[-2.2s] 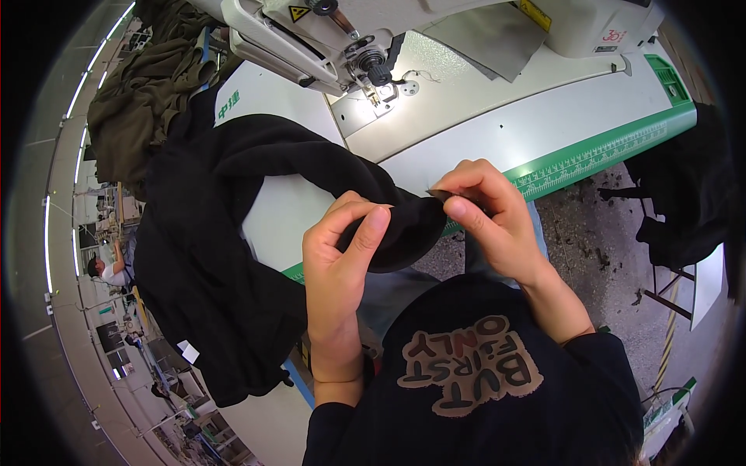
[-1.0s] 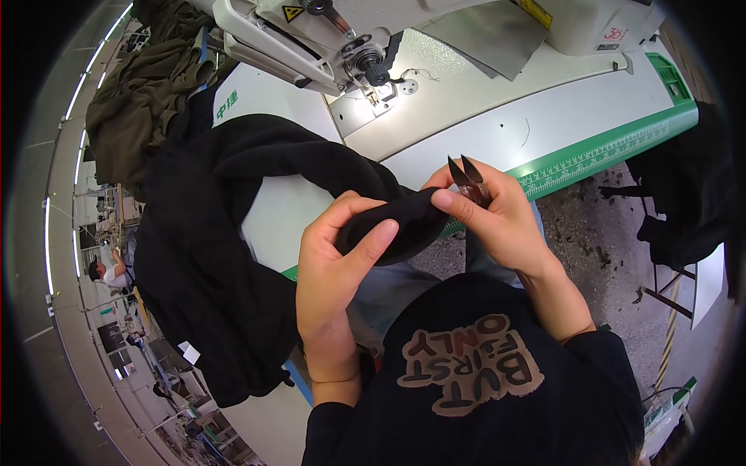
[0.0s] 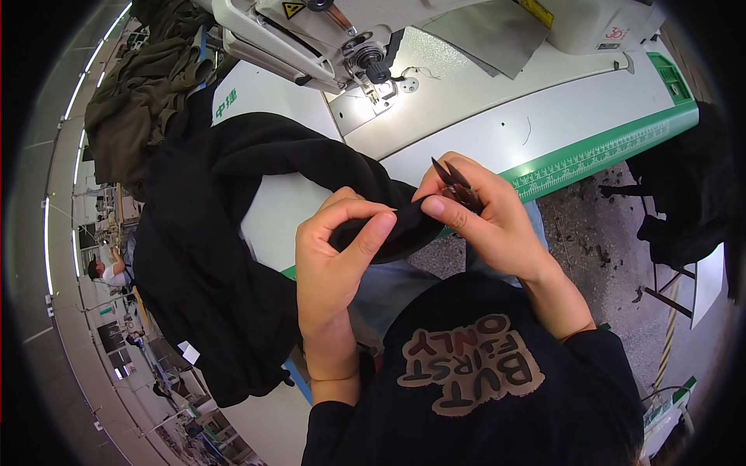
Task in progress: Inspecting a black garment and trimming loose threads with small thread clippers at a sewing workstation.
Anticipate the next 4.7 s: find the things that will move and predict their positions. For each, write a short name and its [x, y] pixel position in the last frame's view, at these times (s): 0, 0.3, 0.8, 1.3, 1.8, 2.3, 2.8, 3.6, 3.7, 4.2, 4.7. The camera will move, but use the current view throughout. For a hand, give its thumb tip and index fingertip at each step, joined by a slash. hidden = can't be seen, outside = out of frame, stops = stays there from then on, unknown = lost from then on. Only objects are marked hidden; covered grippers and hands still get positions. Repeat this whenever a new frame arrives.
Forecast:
small thread clippers: [458, 185] [462, 177] [466, 179] [457, 184] [452, 240] [446, 272] [449, 268] [485, 195] [501, 178] [462, 213] [481, 238]
left hand: [395, 221]/[388, 217] [389, 223]/[386, 220] [384, 229]/[364, 216] [349, 210]/[345, 197] [343, 233]/[339, 233] [340, 231]/[328, 236] [376, 233]/[385, 232] [391, 243]/[395, 254] [399, 246]/[402, 251] [365, 231]/[366, 244] [339, 236]/[325, 245]
right hand: [427, 206]/[429, 201] [429, 201]/[425, 202] [428, 222]/[419, 198] [421, 229]/[413, 195] [426, 225]/[436, 215] [430, 238]/[440, 236] [424, 242]/[423, 233] [437, 231]/[455, 222] [466, 222]/[476, 219] [446, 232]/[454, 223] [436, 245]/[442, 232]

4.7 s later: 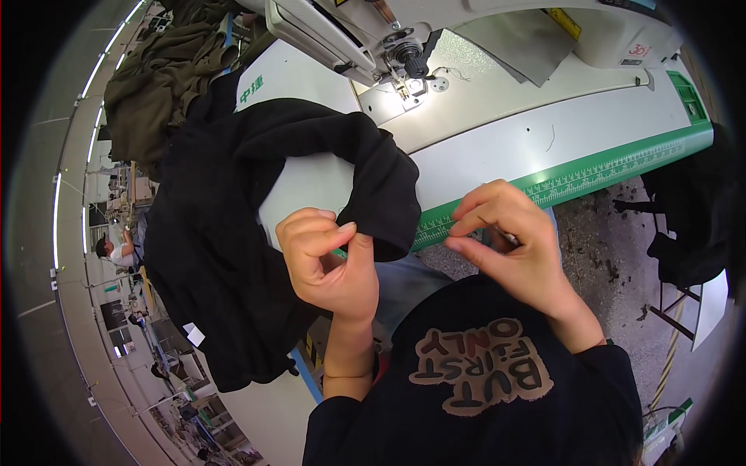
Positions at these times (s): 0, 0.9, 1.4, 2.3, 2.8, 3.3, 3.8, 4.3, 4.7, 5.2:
black fleece garment: [226, 196] [230, 195] [236, 197] [236, 197] [233, 199] [233, 199] [232, 198] [236, 198] [227, 207] [221, 212]
small thread clippers: [501, 236] [475, 245] [499, 232] [475, 242] [494, 238] [473, 241] [469, 237] [487, 247] [487, 240] [489, 221]
left hand: [362, 226]/[349, 232] [442, 261]/[434, 251] [443, 253]/[444, 249] [451, 256]/[446, 250] [422, 247]/[440, 247] [441, 253]/[443, 254] [443, 251]/[443, 252] [441, 260]/[433, 251] [411, 247]/[387, 245] [392, 260]/[377, 250]
right hand: [457, 241]/[464, 229] [457, 244]/[463, 236] [491, 240]/[486, 234] [465, 253]/[477, 235] [465, 253]/[474, 226] [465, 253]/[476, 228] [464, 248]/[475, 227] [458, 244]/[468, 220] [471, 227]/[478, 206] [478, 213]/[479, 199]

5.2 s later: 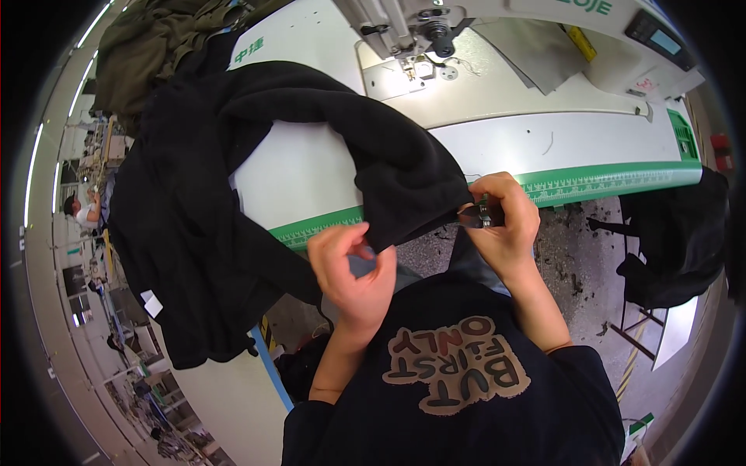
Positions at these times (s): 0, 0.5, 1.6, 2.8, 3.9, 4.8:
black fleece garment: [205, 163] [176, 221] [181, 215] [188, 235] [253, 142] [252, 159]
small thread clippers: [481, 213] [525, 166] [510, 155] [529, 162] [401, 297] [383, 323]
left hand: [377, 239]/[367, 225] [170, 277]/[163, 277] [163, 294]/[171, 301] [235, 331]/[222, 321] [324, 292]/[304, 292] [244, 341]/[243, 315]
right hand: [470, 205]/[476, 189] [511, 164]/[511, 151] [501, 156]/[503, 144] [515, 161]/[514, 145] [379, 299]/[377, 274] [357, 316]/[365, 298]

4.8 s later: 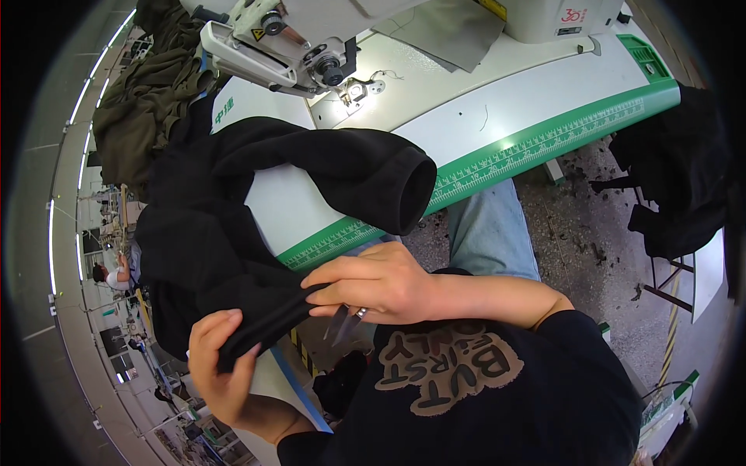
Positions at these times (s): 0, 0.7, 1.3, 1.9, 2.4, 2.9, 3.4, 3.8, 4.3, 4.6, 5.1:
black fleece garment: [218, 210] [229, 197] [236, 202] [234, 204] [212, 207] [201, 203] [182, 213] [178, 213] [173, 224] [178, 218] [183, 209]
small thread clippers: [347, 320] [435, 251] [432, 243] [429, 178] [380, 174] [414, 225] [415, 202] [393, 213] [394, 244] [396, 218] [373, 215]
left hand: [238, 346]/[233, 325] [368, 163]/[366, 152] [395, 166]/[391, 157] [389, 189]/[385, 177] [341, 199]/[332, 183] [299, 200]/[284, 180] [241, 203]/[233, 189] [243, 207]/[232, 193] [273, 236]/[253, 213] [267, 228]/[245, 192] [236, 234]/[214, 203]
right hand: [324, 317]/[326, 300] [397, 255]/[405, 248] [396, 261]/[406, 254] [428, 182]/[438, 169] [384, 178]/[375, 164] [393, 232]/[403, 213] [373, 236]/[376, 225] [356, 241]/[363, 228] [378, 234]/[382, 221] [372, 228]/[377, 207] [338, 242]/[332, 180]

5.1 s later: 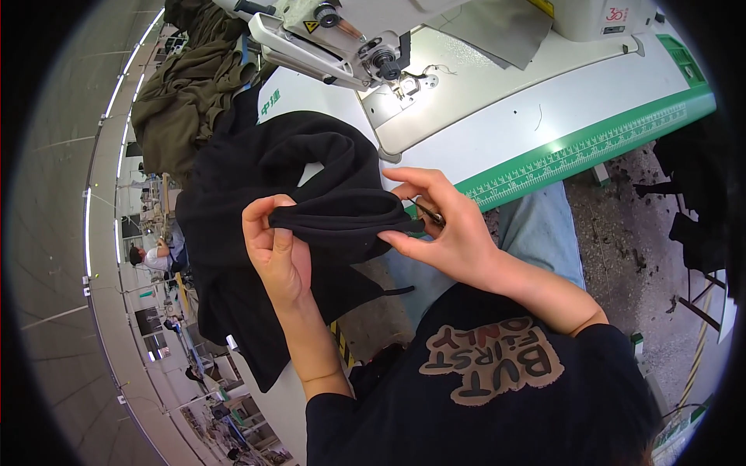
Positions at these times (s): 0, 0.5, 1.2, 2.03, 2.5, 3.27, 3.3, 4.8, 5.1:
black fleece garment: [233, 200] [235, 205] [245, 203] [249, 194] [247, 200] [246, 201] [246, 201] [234, 201] [233, 201]
small thread clippers: [429, 212] [433, 214] [472, 180] [503, 190] [483, 166] [430, 209] [429, 215] [501, 159] [500, 158]
left hand: [288, 226]/[265, 195] [312, 213]/[294, 195] [162, 231]/[156, 225] [390, 206]/[377, 186] [358, 196]/[353, 189] [374, 186]/[384, 189] [375, 185]/[384, 188] [231, 152]/[363, 154] [235, 159]/[361, 151]
right hand: [392, 238]/[389, 175] [404, 229]/[400, 194] [445, 196]/[451, 187] [455, 186]/[455, 172] [447, 199]/[453, 193] [425, 198]/[421, 189] [425, 198]/[421, 191] [468, 189]/[478, 175] [469, 189]/[478, 173]

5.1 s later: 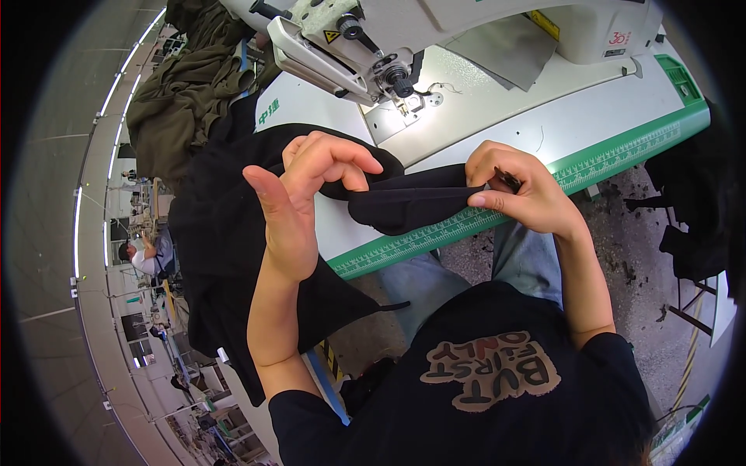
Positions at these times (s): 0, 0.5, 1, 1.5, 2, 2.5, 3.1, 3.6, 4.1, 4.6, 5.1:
black fleece garment: [239, 214] [245, 211] [247, 214] [251, 213] [260, 212] [260, 214] [261, 218] [260, 219] [256, 226] [257, 227] [270, 211]
small thread clippers: [505, 179] [482, 190] [432, 271] [463, 247] [498, 167] [473, 213] [478, 259] [480, 257] [450, 274] [450, 272] [485, 267]
left hand: [250, 171]/[373, 168] [385, 195]/[392, 174] [376, 182]/[370, 164] [396, 195]/[398, 183] [413, 209]/[414, 201] [407, 232]/[403, 217] [369, 250]/[345, 255] [418, 272]/[408, 261] [430, 290]/[446, 248] [381, 267]/[377, 243] [419, 247]/[415, 236]
right hand: [473, 209]/[483, 193] [456, 198]/[455, 181] [435, 243]/[413, 225] [461, 239]/[421, 210] [465, 186]/[470, 190] [458, 217]/[462, 201] [458, 226]/[469, 217] [456, 231]/[470, 224] [439, 252]/[438, 239] [426, 264]/[428, 250] [443, 252]/[456, 236]

